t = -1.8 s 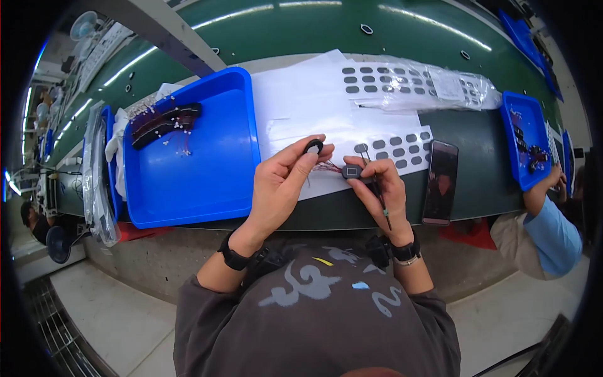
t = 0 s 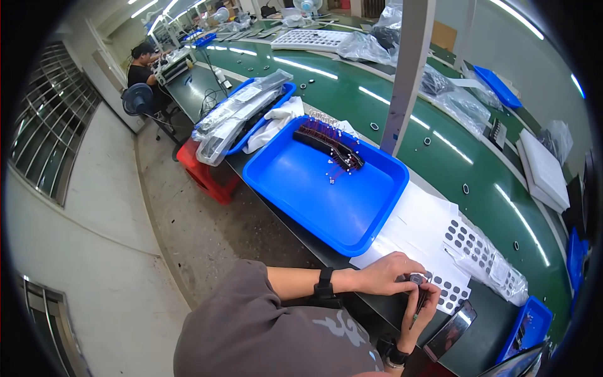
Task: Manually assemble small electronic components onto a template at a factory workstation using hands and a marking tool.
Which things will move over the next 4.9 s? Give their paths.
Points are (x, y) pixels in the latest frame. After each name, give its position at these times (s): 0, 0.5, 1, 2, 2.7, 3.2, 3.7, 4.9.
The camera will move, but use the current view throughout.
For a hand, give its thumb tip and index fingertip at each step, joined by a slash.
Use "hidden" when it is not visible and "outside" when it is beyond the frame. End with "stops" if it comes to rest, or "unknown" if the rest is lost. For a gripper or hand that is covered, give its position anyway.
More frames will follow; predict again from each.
black tweezers: (419, 303) (425, 320) (408, 321) (447, 286) (447, 286) (441, 292) stops
stack of small wired speakers: (416, 279) (416, 278) (414, 271) (402, 270) (403, 273) (406, 275) (407, 278) hidden
small black oval speaker: (416, 278) (416, 278) (414, 271) (403, 270) (404, 273) (405, 276) (410, 279) hidden
oval mesh sticker with white rim: hidden hidden hidden (419, 270) (418, 271) (418, 280) (410, 279) (410, 279)
left hand: (412, 289)/(423, 271) (408, 286)/(423, 272) (406, 278)/(421, 263) (400, 275)/(413, 265) (401, 278)/(411, 268) (402, 282)/(412, 269) (404, 287)/(413, 276) unknown
right hand: (415, 289)/(421, 288) (426, 303)/(428, 302) (411, 305)/(413, 301) (436, 271)/(433, 279) (435, 272)/(433, 279) (448, 283)/(438, 286) (441, 281)/(431, 285) (438, 280)/(431, 284)

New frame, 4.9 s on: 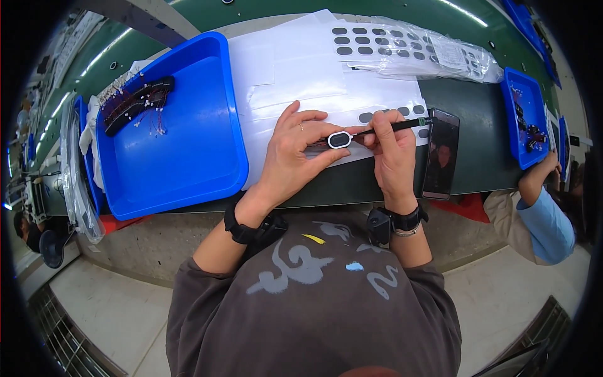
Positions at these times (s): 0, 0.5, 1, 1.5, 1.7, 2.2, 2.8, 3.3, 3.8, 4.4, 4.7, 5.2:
black tweezers: (396, 126) (394, 127) (414, 137) (373, 159) (371, 160) (396, 160) (394, 154) (389, 153) (393, 155) (399, 150) (413, 143) (404, 143)
stack of small wired speakers: hidden hidden hidden (343, 143) (339, 142) (338, 142) (337, 143) (337, 143) (337, 143) (337, 143) (329, 141) (347, 139)
small black oval speaker: hidden (336, 143) (337, 142) (340, 141) (326, 141) (340, 142) (289, 57) hidden hidden hidden hidden hidden
oval mesh sticker with white rim: (339, 139) (337, 144) (337, 142) (340, 142) (326, 140) hidden hidden hidden hidden hidden hidden hidden
right hand: (377, 117)/(372, 126) (374, 118)/(371, 128) (394, 124)/(388, 126) (342, 157)/(354, 148) (339, 157)/(353, 148) (357, 150)/(378, 145) (372, 134)/(374, 133) (377, 128)/(367, 131) (375, 132)/(367, 135) (400, 129)/(388, 120) (393, 134)/(387, 133) (379, 139)/(381, 141)

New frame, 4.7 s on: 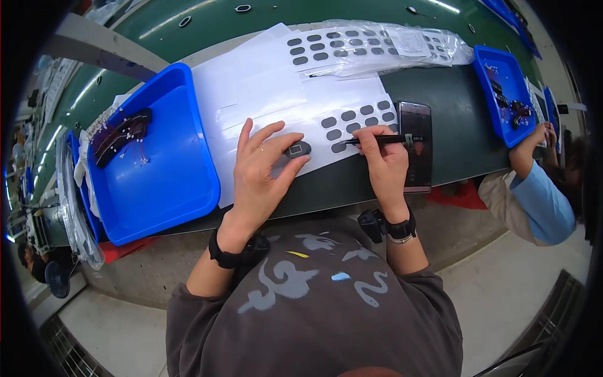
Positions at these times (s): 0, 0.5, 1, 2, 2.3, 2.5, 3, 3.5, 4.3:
black tweezers: (384, 139) (375, 141) (381, 145) (383, 143) (397, 149) (381, 126) (373, 120) stops
stack of small wired speakers: (298, 150) (315, 145) (316, 148) (309, 145) (313, 147) (315, 149) hidden hidden hidden
small black oval speaker: (299, 149) (316, 144) (316, 147) (310, 144) (313, 146) (317, 148) stops
oval mesh sticker with white rim: (338, 147) (338, 147) (338, 147) (338, 147) (338, 157) (325, 150) (318, 150) stops
left hand: (303, 160)/(302, 138) (316, 157)/(317, 133) (319, 157)/(315, 138) (314, 154)/(312, 137) (316, 154)/(313, 138) (319, 157)/(316, 139) (323, 160)/(319, 140) stops
right hand: (362, 134)/(357, 133) (349, 141)/(351, 143) (348, 139)/(355, 147) (354, 139)/(358, 149) (372, 138)/(369, 148) (368, 119)/(362, 132) (354, 115)/(350, 131) (350, 114)/(350, 129) (349, 115)/(349, 129)

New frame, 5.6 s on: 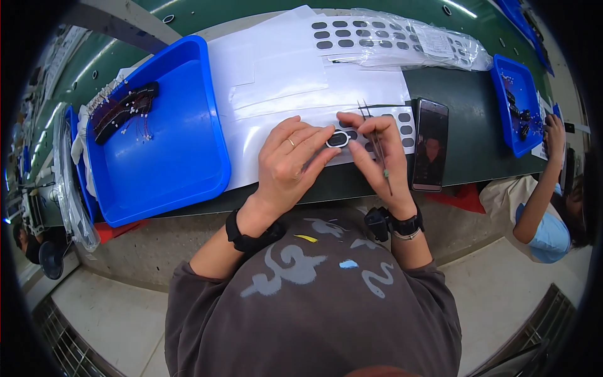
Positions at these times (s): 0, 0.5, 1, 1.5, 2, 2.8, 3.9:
black tweezers: (377, 149) (374, 162) (372, 155) (369, 155) (375, 159) (372, 164) (403, 165)
small black oval speaker: (337, 139) (344, 139) (309, 128) (306, 131) (321, 145) (332, 141) hidden
left hand: (331, 150)/(331, 130) (318, 152)/(338, 128) (299, 140)/(306, 134) (299, 141)/(308, 140) (310, 152)/(312, 146) (309, 147)/(310, 133) (299, 74)/(289, 48)
right hand: (364, 134)/(369, 128) (344, 152)/(360, 141) (343, 150)/(360, 143) (336, 141)/(357, 135) (338, 145)/(355, 139) (337, 146)/(355, 145) (392, 152)/(395, 138)

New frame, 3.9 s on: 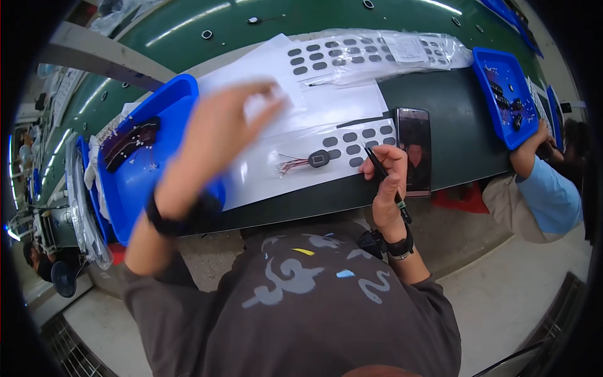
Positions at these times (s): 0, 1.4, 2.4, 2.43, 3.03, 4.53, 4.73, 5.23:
black tweezers: (384, 175) (373, 164) (378, 154) (377, 155) (364, 133) stops
stack of small wired speakers: (318, 159) (300, 160) (307, 160) (307, 160) hidden hidden hidden hidden
small black oval speaker: (318, 158) (301, 160) (308, 159) (308, 159) (313, 159) stops
oval mesh sticker with white rim: (356, 162) (356, 162) (356, 162) (356, 162) (298, 159) (302, 159) stops
left hand: (275, 104)/(265, 81) (303, 167)/(304, 148) (310, 167)/(309, 150) (310, 167)/(309, 150) (316, 169)/(311, 151) (316, 168)/(312, 152) unknown
right hand: (371, 165)/(374, 151) (343, 158)/(344, 153) (347, 149)/(355, 157) (347, 150)/(355, 158) (344, 123)/(344, 142) (341, 128)/(343, 145) stops

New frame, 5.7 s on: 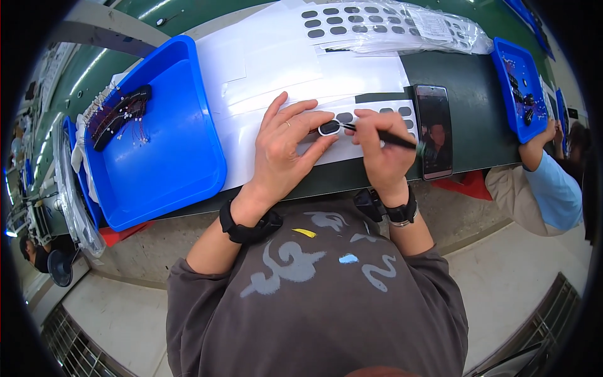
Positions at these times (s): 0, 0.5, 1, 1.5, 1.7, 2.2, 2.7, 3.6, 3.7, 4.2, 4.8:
black tweezers: (388, 138) (370, 137) (364, 141) (365, 142) (393, 138) (382, 137) (374, 136) (383, 134) (380, 137) (361, 143) (379, 136)
small black oval speaker: (329, 127) (330, 127) (340, 128) (311, 115) (306, 112) (310, 115) (322, 118) (330, 124) (334, 122) (320, 140) hidden
oval mesh sticker with white rim: (329, 127) (330, 127) (340, 128) hidden hidden hidden (322, 116) (330, 124) (334, 122) (312, 139) hidden
left hand: (329, 137)/(329, 120) (329, 139)/(330, 119) (316, 141)/(330, 114) (295, 127)/(297, 102) (291, 119)/(281, 85) (292, 116)/(285, 87) (298, 113)/(310, 107) (314, 129)/(320, 120) (320, 126)/(324, 119) (307, 135)/(311, 119) outside
right hand: (362, 118)/(361, 124) (353, 128)/(356, 123) (339, 140)/(350, 130) (341, 135)/(353, 128) (356, 125)/(372, 122) (349, 120)/(362, 120) (337, 127)/(349, 120) (346, 126)/(355, 117) (349, 126)/(356, 118) (332, 139)/(340, 131) (356, 121)/(358, 118)

